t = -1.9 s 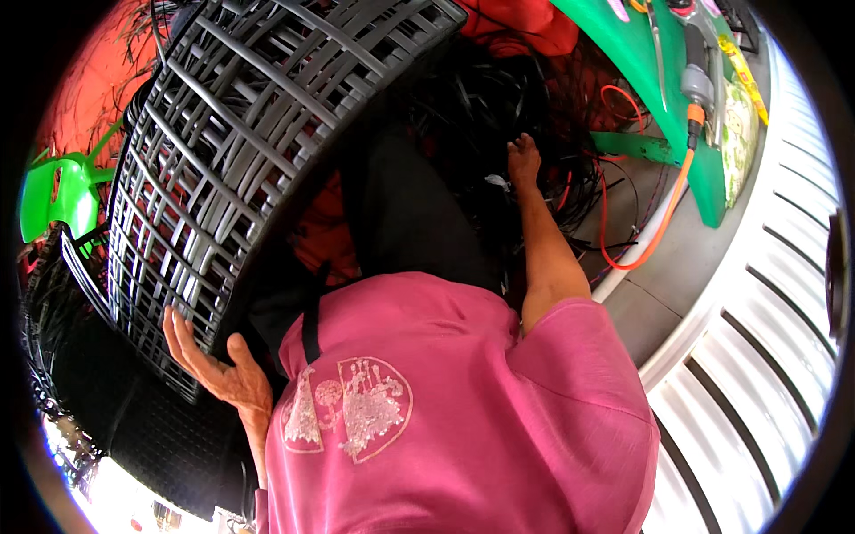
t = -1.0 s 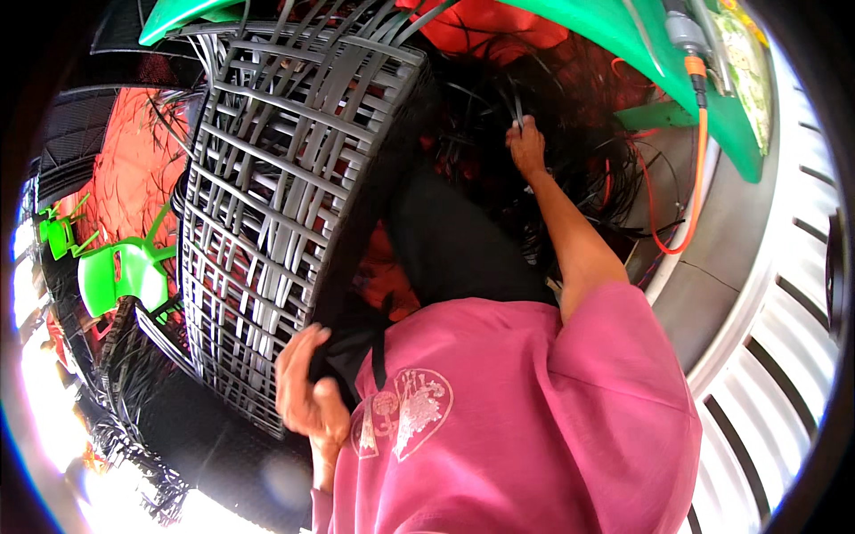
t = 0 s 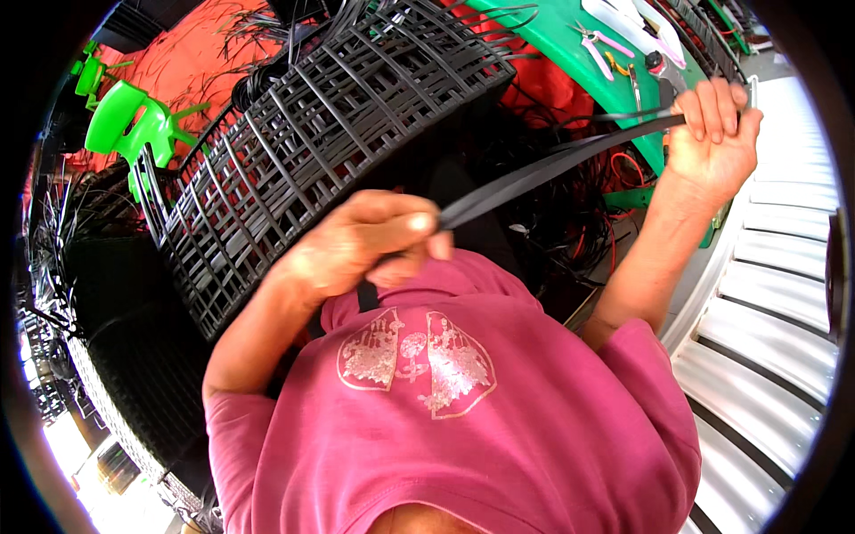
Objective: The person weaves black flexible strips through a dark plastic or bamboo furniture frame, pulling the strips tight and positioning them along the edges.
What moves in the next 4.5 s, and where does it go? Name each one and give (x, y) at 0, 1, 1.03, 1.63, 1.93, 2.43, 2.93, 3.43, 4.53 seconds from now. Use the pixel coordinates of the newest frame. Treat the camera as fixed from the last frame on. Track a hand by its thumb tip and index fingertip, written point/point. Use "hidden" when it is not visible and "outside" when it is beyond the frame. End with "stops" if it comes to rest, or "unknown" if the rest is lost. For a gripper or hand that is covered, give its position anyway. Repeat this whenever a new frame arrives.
bunch of black weaving strips: (554, 166) (417, 150) (419, 149) (400, 215) (399, 217) (412, 191) (407, 197) (399, 215) (392, 217)
left hand: (430, 214)/(439, 257) (350, 187)/(363, 183) (351, 187)/(366, 183) (355, 185)/(375, 177) (343, 185)/(359, 178) (402, 207)/(408, 210) (422, 221)/(441, 234) (375, 199)/(387, 195) (375, 206)/(385, 205)
right hand: (764, 106)/(744, 109) (439, 171)/(447, 188) (440, 172)/(446, 189) (429, 224)/(433, 251) (433, 222)/(434, 256) (430, 186)/(421, 195) (411, 202)/(408, 203) (406, 218)/(412, 211) (403, 221)/(403, 214)

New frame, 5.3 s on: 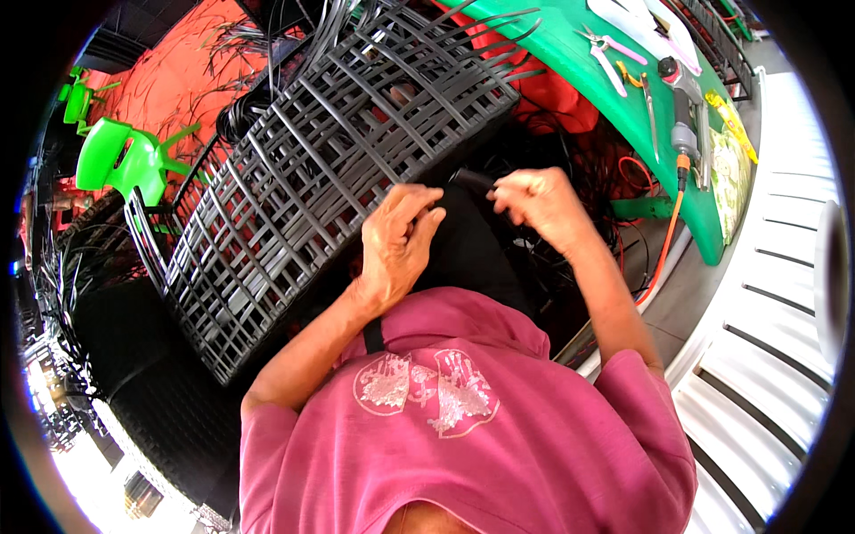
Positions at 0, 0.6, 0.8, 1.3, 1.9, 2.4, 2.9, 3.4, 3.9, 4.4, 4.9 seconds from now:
bunch of black weaving strips: (476, 182) (537, 86) (534, 80) (527, 69) (511, 55) (493, 52) (491, 55) (507, 58) (508, 72) (507, 59) (505, 58)
left hand: (438, 209)/(442, 194) (483, 123)/(492, 101) (484, 125)/(492, 101) (485, 85)/(497, 66) (460, 48)/(475, 38) (468, 69)/(460, 64) (476, 64)/(460, 63) (500, 126)/(459, 58) (462, 76)/(451, 39) (474, 77)/(465, 68) (483, 67)/(465, 68)
right hand: (500, 192)/(496, 198) (567, 93)/(572, 103) (564, 87)/(568, 94) (554, 74)/(554, 71) (525, 64)/(524, 57) (506, 63)/(508, 62) (510, 64)/(508, 58) (521, 65)/(519, 55) (527, 82)/(523, 74) (527, 75)/(523, 66) (523, 75)/(515, 70)

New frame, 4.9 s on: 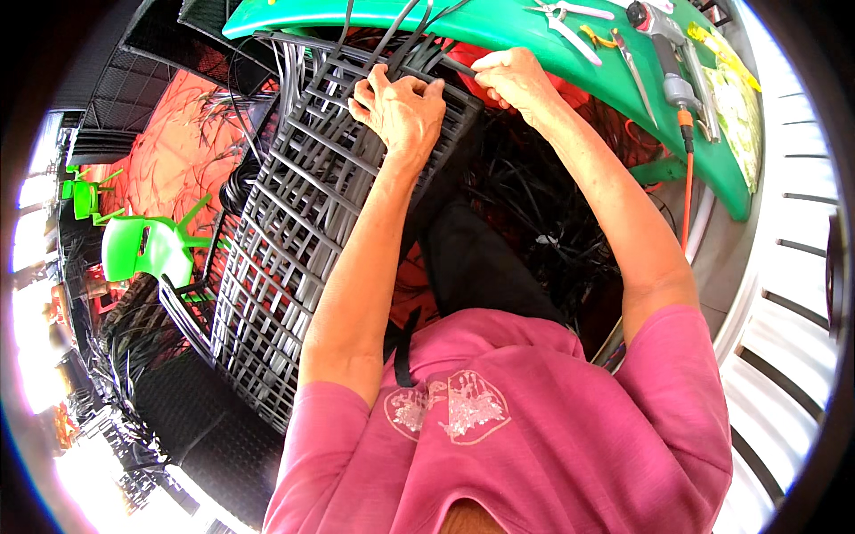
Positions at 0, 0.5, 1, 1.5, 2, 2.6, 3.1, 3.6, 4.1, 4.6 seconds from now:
bunch of black weaving strips: (458, 67) (453, 65) (450, 75) (439, 70) (439, 84) (440, 80) (401, 129) (433, 145) stops
left hand: (440, 84)/(424, 90) (422, 80)/(418, 85) (429, 73)/(382, 69) (429, 73)/(385, 69) (429, 77)/(406, 75) (437, 90)/(433, 85) (395, 130)/(396, 150) (408, 162)/(407, 161) (416, 149)/(409, 145) (416, 143)/(403, 142)
right hand: (481, 79)/(473, 75) (473, 70)/(466, 71) (479, 83)/(465, 86) (460, 84)/(447, 84) (446, 84)/(437, 87) (451, 79)/(446, 82) (415, 128)/(399, 120) (457, 134)/(468, 134) (441, 135)/(447, 137) (443, 137)/(444, 145)

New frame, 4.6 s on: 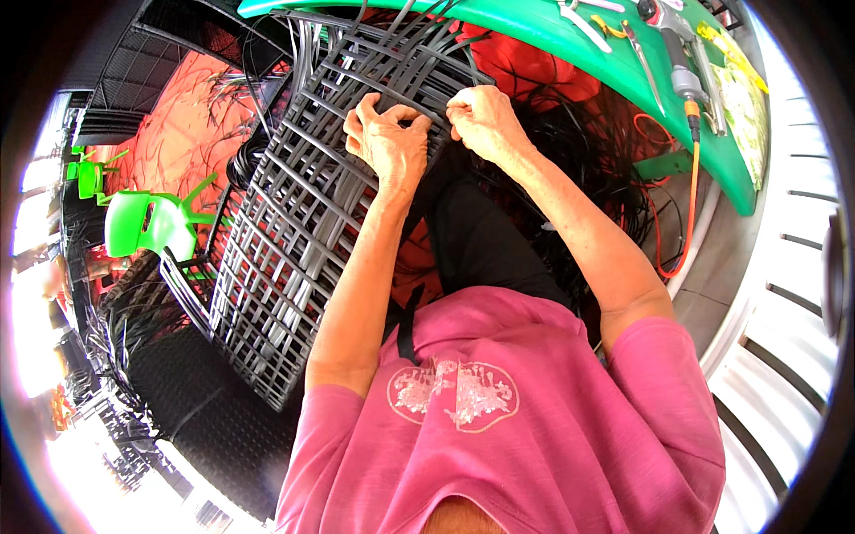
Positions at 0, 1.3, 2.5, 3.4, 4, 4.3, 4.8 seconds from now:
bunch of black weaving strips: (440, 117) (440, 118) (452, 117) stops
left hand: (428, 117)/(415, 116) (430, 120)/(417, 118) (456, 121)/(402, 87) (457, 119)/(406, 87) (451, 150)/(417, 121) stops

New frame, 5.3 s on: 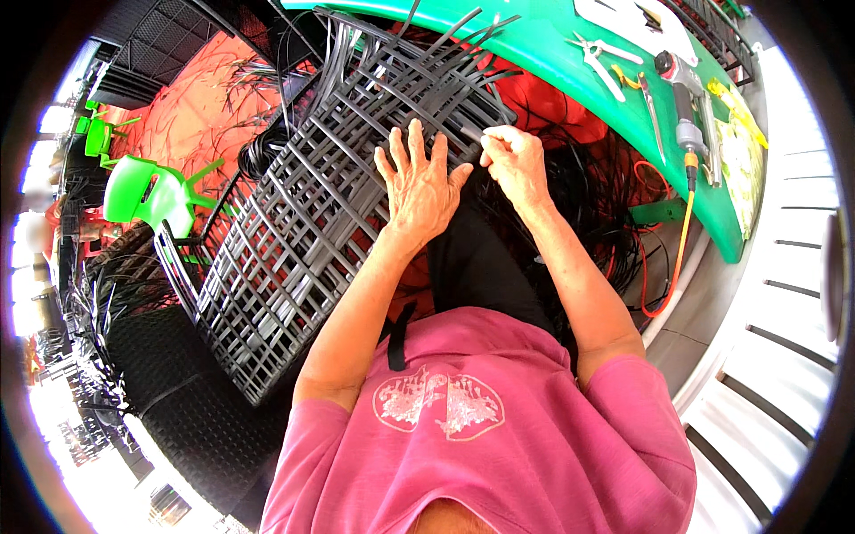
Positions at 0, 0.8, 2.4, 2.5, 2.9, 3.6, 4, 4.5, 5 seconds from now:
bunch of black weaving strips: (474, 138) (455, 135) (466, 122) (465, 124) (458, 114) (578, 93) (526, 162) (445, 106) (440, 98)
left hand: (462, 165)/(439, 136) (445, 141)/(433, 126) (459, 124)/(457, 109) (458, 126)/(461, 121) (417, 122)/(412, 126) (510, 138)/(505, 123) (497, 124)/(513, 154) (415, 88)/(422, 83) (427, 95)/(432, 87)
right hand: (485, 138)/(481, 142) (471, 139)/(468, 142) (476, 126)/(473, 127) (475, 131)/(472, 132) (515, 90)/(491, 78) (606, 132)/(601, 134) (549, 164)/(542, 162) (474, 93)/(467, 79) (460, 81)/(464, 69)

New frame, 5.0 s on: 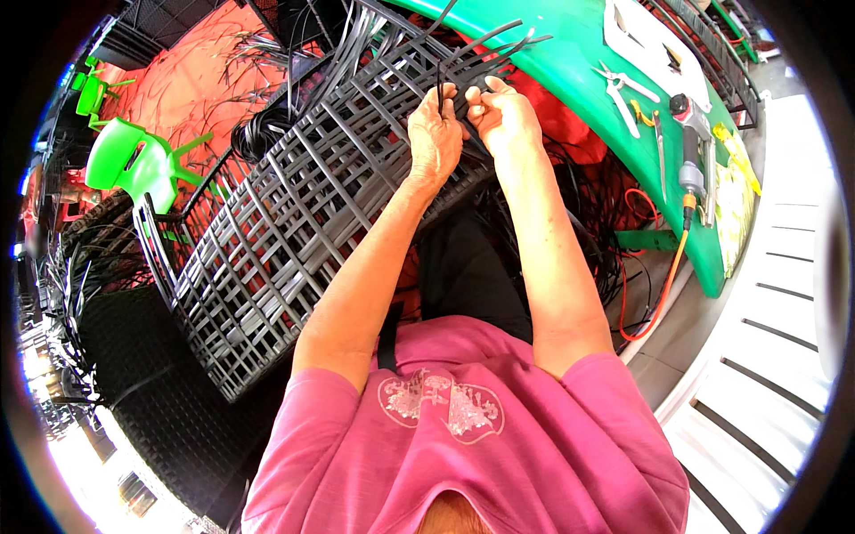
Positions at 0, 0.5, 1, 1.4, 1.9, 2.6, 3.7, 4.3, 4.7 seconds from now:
bunch of black weaving strips: (460, 104) (449, 102) (486, 159) (477, 188) (476, 210) (528, 116) (500, 129) stops
left hand: (448, 99)/(453, 91) (460, 105)/(461, 97) (442, 83)/(444, 81) (474, 141)/(498, 146) (514, 210)/(517, 213) (489, 144)/(485, 132) (438, 144)/(457, 135) (477, 142)/(479, 121) (480, 134)/(465, 102)
right hand: (483, 90)/(487, 79) (451, 109)/(446, 101) (602, 44)/(615, 24) (474, 203)/(474, 195) (505, 225)/(496, 213) (548, 129)/(544, 121) (524, 130)/(523, 129) (514, 135)/(520, 137) (514, 136)/(510, 134)

